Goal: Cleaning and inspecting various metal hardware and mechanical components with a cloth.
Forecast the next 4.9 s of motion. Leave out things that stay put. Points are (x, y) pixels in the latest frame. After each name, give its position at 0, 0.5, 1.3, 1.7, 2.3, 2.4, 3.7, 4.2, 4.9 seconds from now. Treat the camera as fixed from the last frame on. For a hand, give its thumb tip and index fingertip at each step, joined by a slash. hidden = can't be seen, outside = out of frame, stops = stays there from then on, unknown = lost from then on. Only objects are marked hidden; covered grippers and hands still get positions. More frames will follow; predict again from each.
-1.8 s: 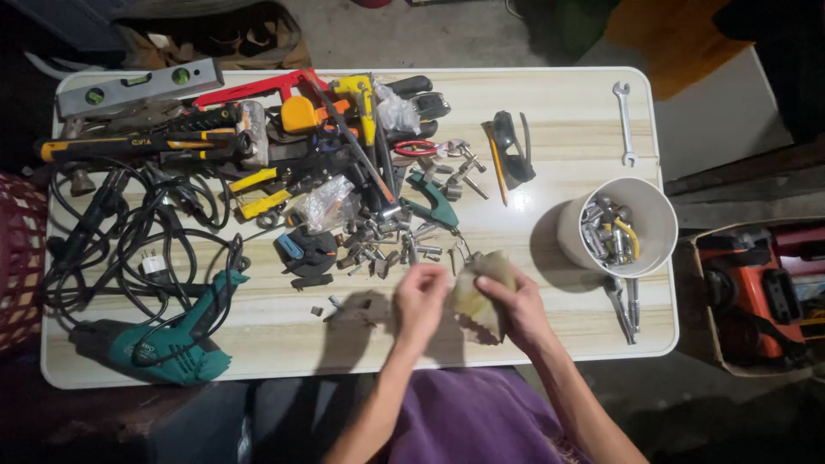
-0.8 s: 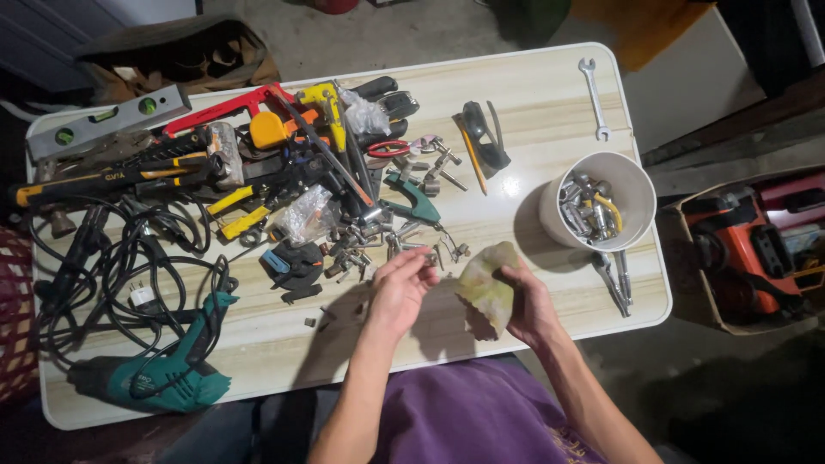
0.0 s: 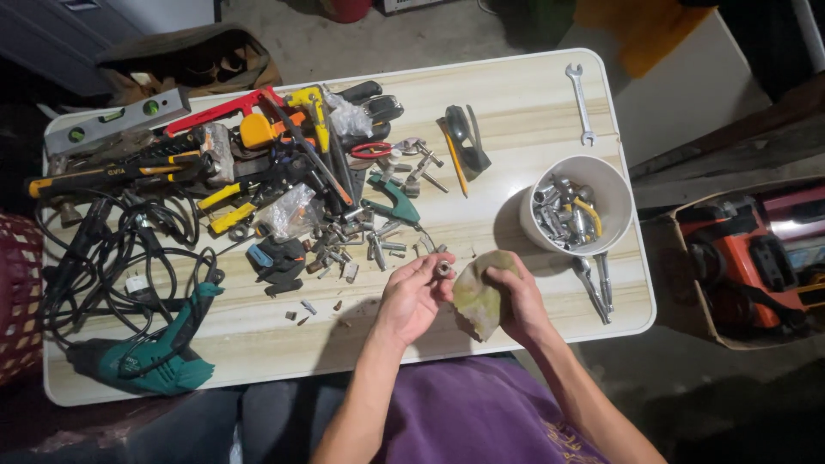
olive green cloth: (480, 295) (489, 307) (492, 291) (490, 285) (495, 283) (495, 282) (486, 287) (491, 286) (479, 310)
chrome socket: (443, 269) (460, 272) (475, 271) (471, 273) (476, 272) (475, 271) (466, 282) (469, 275) (477, 264)
thin dark screw: hidden hidden hidden (455, 263) (446, 262) (453, 267) hidden (462, 280) (417, 271)
left hand: (430, 259)/(448, 259) (449, 276)/(454, 273) (423, 240)/(418, 239) (459, 258)/(453, 246) (441, 271)/(442, 259) (446, 271)/(444, 260) (454, 285)/(456, 278) (459, 292)/(452, 292) (433, 270)/(432, 257)
right hand: (492, 272)/(489, 258) (472, 281)/(468, 271) (471, 285)/(472, 268) (468, 288)/(469, 269) (479, 291)/(477, 266) (480, 291)/(476, 264) (476, 293)/(466, 270) (471, 291)/(475, 269) (486, 269)/(473, 268)

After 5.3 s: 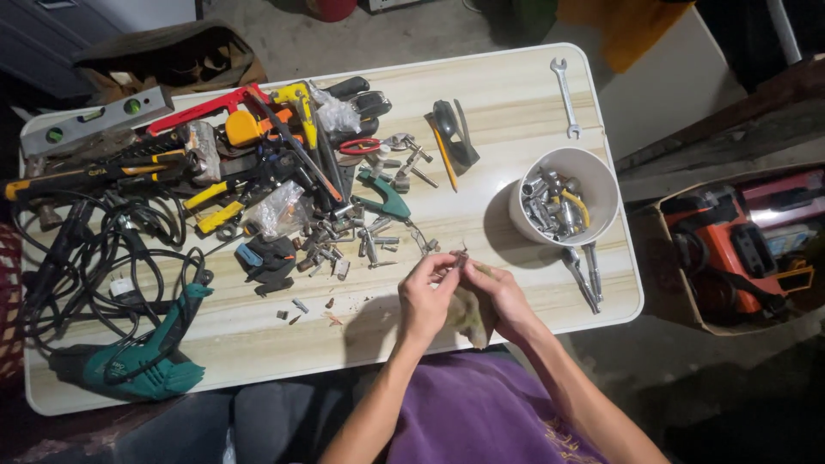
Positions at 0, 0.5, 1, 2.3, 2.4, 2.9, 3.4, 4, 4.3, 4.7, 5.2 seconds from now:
olive green cloth: (469, 312) (470, 289) (477, 282) (473, 265) (470, 275) (469, 277) (481, 305) (480, 308) (486, 297) (481, 299) (487, 293)
chrome socket: (460, 259) (453, 273) hidden hidden (456, 275) (459, 274) (463, 274) (467, 281) (460, 274) (468, 273) (448, 256)
left hand: (459, 270)/(454, 256) (445, 266)/(441, 268) (459, 274)/(462, 279) (451, 269)/(451, 275) (450, 273)/(449, 280) (451, 273)/(453, 279) (457, 279)/(453, 278) (459, 278)/(454, 272) (446, 265)/(450, 267) (454, 266)/(453, 270) (435, 259)/(447, 243)
right hand: (471, 267)/(453, 266) (502, 254)/(471, 237) (468, 279)/(470, 270) (485, 261)/(477, 240) (468, 266)/(464, 252) (463, 271)/(466, 258) (484, 249)/(468, 257) (474, 257)/(468, 256) (499, 249)/(488, 244) (477, 250)/(474, 249) (505, 239)/(480, 242)

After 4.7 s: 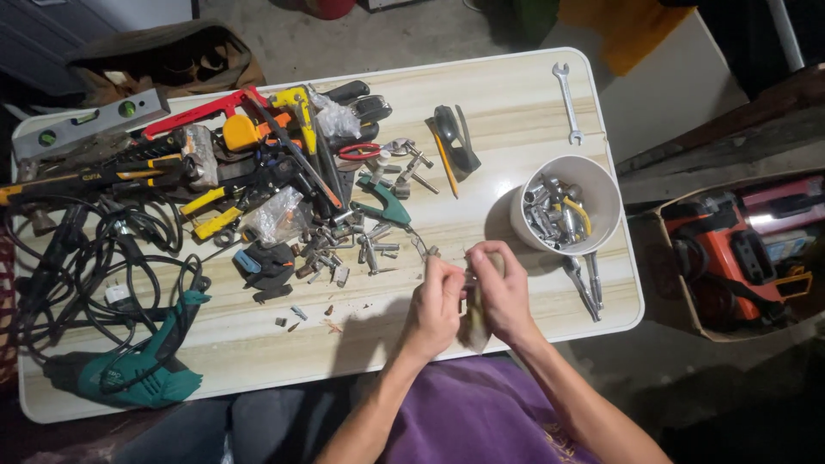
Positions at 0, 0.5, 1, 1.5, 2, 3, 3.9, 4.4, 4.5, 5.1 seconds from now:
olive green cloth: (481, 304) (486, 298) (481, 315) (487, 295) (483, 311) (485, 322) (487, 300) (479, 296) (481, 292) (488, 287)
chrome socket: (468, 278) (448, 262) (471, 273) (457, 276) (456, 279) (466, 286) (438, 276) (452, 282) (452, 281) (465, 292)
left hand: (454, 271)/(453, 275) (435, 264)/(447, 248) (473, 286)/(465, 272) (440, 271)/(446, 265) (449, 287)/(450, 265) (469, 300)/(465, 277) (424, 261)/(442, 290) (440, 271)/(447, 284) (444, 278)/(446, 278) (459, 276)/(457, 289)
right hand: (477, 255)/(473, 253) (505, 243)/(480, 247) (481, 254)/(478, 256) (500, 268)/(499, 243) (475, 279)/(475, 277) (476, 269)/(468, 284) (482, 286)/(499, 263) (464, 290)/(467, 280) (466, 286)/(467, 278) (475, 272)/(479, 270)

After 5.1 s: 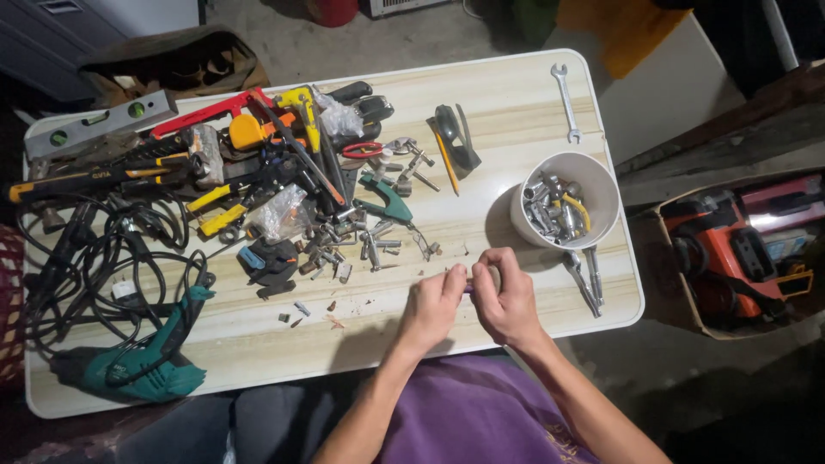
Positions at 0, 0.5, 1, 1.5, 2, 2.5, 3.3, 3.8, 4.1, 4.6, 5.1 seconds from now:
olive green cloth: (491, 281) (494, 293) (489, 287) (506, 284) (511, 283) (505, 282) (498, 321) (488, 291) (483, 311) (525, 303) (574, 294)
chrome socket: (468, 286) (478, 272) (484, 271) (490, 271) (493, 273) (484, 274) (487, 266) (465, 275) (469, 279) (504, 260) (541, 191)
left hand: (462, 270)/(460, 284) (459, 264)/(474, 286) (475, 270)/(470, 266) (458, 257)/(437, 230) (452, 251)/(456, 258) (471, 250)/(463, 255) (493, 277)/(490, 252) (456, 277)/(467, 269) (459, 284)/(466, 273) (506, 268)/(496, 263) (541, 209)/(538, 205)
right hand: (478, 266)/(482, 264) (459, 284)/(468, 261) (471, 284)/(478, 271) (481, 284)/(487, 268) (483, 288)/(489, 269) (483, 284)/(492, 267) (497, 248)/(483, 256) (503, 230)/(475, 247) (470, 246)/(469, 265) (547, 244)/(537, 256) (601, 242)/(590, 245)

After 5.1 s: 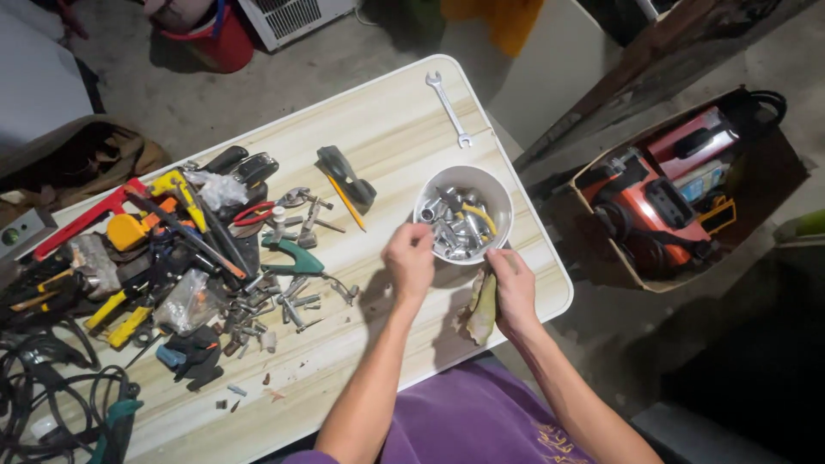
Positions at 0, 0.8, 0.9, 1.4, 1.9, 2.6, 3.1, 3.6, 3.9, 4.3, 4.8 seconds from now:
olive green cloth: (481, 308) (380, 333) (372, 338) (337, 351) (357, 343) (358, 351) (347, 355) (347, 352) (367, 329) (338, 366) (356, 347)
slim metal rod: hidden hidden hidden hidden hidden (279, 316) (294, 325) (316, 346) (330, 361) (314, 361) (291, 362)
left hand: (431, 233)/(428, 229) (366, 338)/(354, 318) (368, 339)/(355, 321) (306, 347)/(291, 356) (293, 311)/(285, 309) (283, 320)/(281, 319) (294, 336)/(290, 328) (330, 367)/(323, 356) (318, 369)/(309, 372) (300, 365)/(293, 360) (287, 379)/(280, 380)
right hand: (492, 252)/(486, 255) (379, 297)/(363, 286) (361, 309)/(339, 297) (338, 333)/(334, 316) (364, 325)/(363, 307) (372, 336)/(364, 315) (357, 347)/(349, 318) (334, 319)/(344, 314) (359, 296)/(377, 282) (308, 354)/(318, 340) (346, 292)/(351, 295)

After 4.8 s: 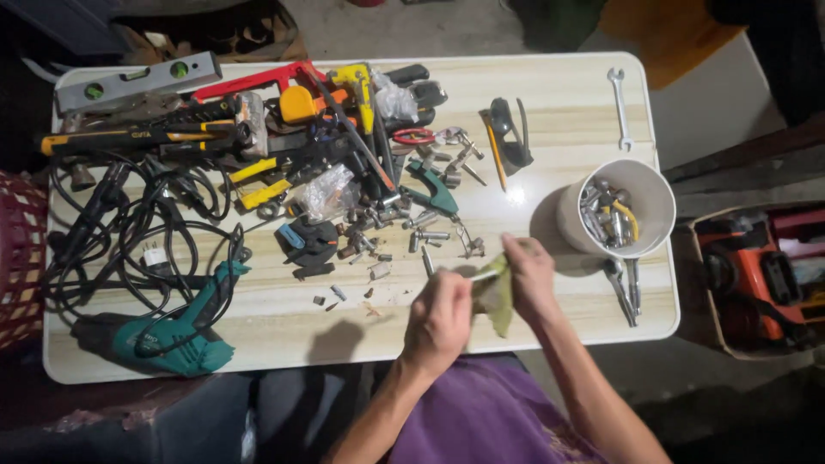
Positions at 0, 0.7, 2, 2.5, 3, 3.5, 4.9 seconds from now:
olive green cloth: (495, 291) (531, 316) (641, 278) (647, 299) (574, 288) (519, 303) (510, 291)
slim metal rod: (481, 276) hidden (653, 255) (624, 212) hidden hidden hidden
left hand: (468, 290)/(469, 288) (504, 282)/(515, 274) (657, 264)/(645, 265) (625, 210)/(603, 219) (427, 239)/(422, 236) (409, 236)/(405, 227) (470, 263)/(453, 244)
right hand: (508, 237)/(503, 242) (519, 291)/(513, 281) (690, 232)/(675, 239) (680, 254)/(667, 265) (586, 235)/(581, 246) (532, 252)/(527, 263) (532, 259)/(523, 247)

